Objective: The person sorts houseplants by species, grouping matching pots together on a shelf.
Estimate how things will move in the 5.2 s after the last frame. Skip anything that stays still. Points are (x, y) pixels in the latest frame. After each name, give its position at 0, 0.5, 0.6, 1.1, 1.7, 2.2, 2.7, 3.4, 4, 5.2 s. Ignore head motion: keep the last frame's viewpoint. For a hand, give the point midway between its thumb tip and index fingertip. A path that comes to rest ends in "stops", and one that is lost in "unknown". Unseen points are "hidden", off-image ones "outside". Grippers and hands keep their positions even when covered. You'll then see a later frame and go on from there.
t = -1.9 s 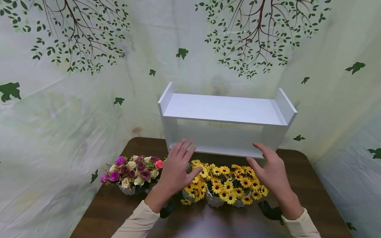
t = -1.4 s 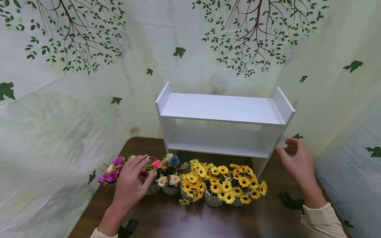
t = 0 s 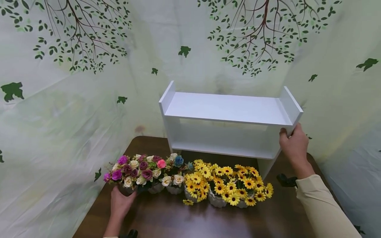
white pot of magenta, maroon and cream roses: (124, 176) (127, 175) (127, 175) (111, 169) (108, 141) (141, 77) (216, 71) (261, 88) (278, 86) (276, 88)
left hand: (123, 186) (127, 182) (127, 182) (112, 175) (109, 147) (141, 90) (210, 84) (254, 97) (265, 97) (137, 197)
right hand: (281, 126) (278, 126) (279, 126) (278, 128) (278, 127) (278, 127) (278, 127) (277, 130) stops

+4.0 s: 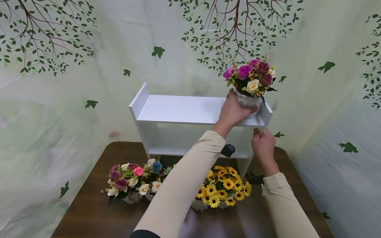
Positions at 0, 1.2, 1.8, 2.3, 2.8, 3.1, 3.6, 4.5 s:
white twine-tied pot of maroon and cream roses: (126, 183) (126, 183) (122, 183) (116, 184) (109, 185) (91, 179) (80, 158) (108, 105)
left hand: (239, 98) (113, 209) (125, 191) unknown

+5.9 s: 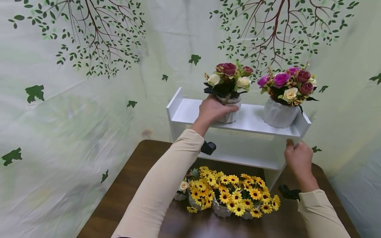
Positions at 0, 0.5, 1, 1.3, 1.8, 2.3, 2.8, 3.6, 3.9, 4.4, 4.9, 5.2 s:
white twine-tied pot of maroon and cream roses: (227, 91) (240, 91) stops
white pot of blue, pink and cream roses: (183, 186) (183, 186) (183, 186) (183, 186) (183, 186) (183, 186) (183, 186) (179, 178) (179, 178) (171, 176) (157, 169) (155, 164)
left hand: (224, 102) (236, 103) (238, 100) (237, 100) (236, 101) (199, 125) (152, 164) (173, 187) (176, 192) (168, 186) (156, 179) (155, 173)

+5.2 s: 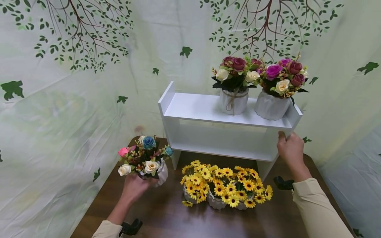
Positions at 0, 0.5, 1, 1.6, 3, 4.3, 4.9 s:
white pot of blue, pink and cream roses: (146, 161) (149, 147) (163, 100) (185, 73) (190, 78) stops
small white pot of yellow sunflowers: (195, 184) (195, 184) (195, 184) (195, 184) (195, 184) (197, 183) (186, 178)
left hand: (148, 170) (148, 154) (160, 111) (181, 85) (181, 96) (190, 187) (180, 181)

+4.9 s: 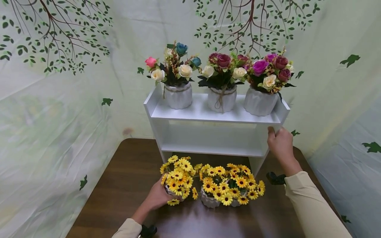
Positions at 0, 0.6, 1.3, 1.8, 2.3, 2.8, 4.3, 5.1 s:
small white pot of yellow sunflowers: (177, 180) (190, 150) (216, 139) (225, 136) (233, 133) (240, 132) (243, 134) (243, 134)
left hand: (172, 184) (180, 157) (205, 142) (215, 138) (224, 134) (231, 132) (180, 178) (203, 192)

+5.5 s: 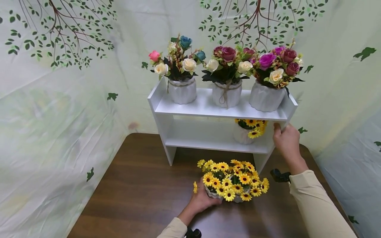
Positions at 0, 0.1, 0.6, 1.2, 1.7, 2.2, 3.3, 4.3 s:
small white pot of yellow sunflowers: (217, 181) (216, 181) (215, 182) (198, 169) (197, 129) (202, 128) (206, 128) (216, 128)
left hand: (209, 188) (209, 188) (207, 188) (197, 181) (193, 138) (200, 136) (200, 126) (210, 125)

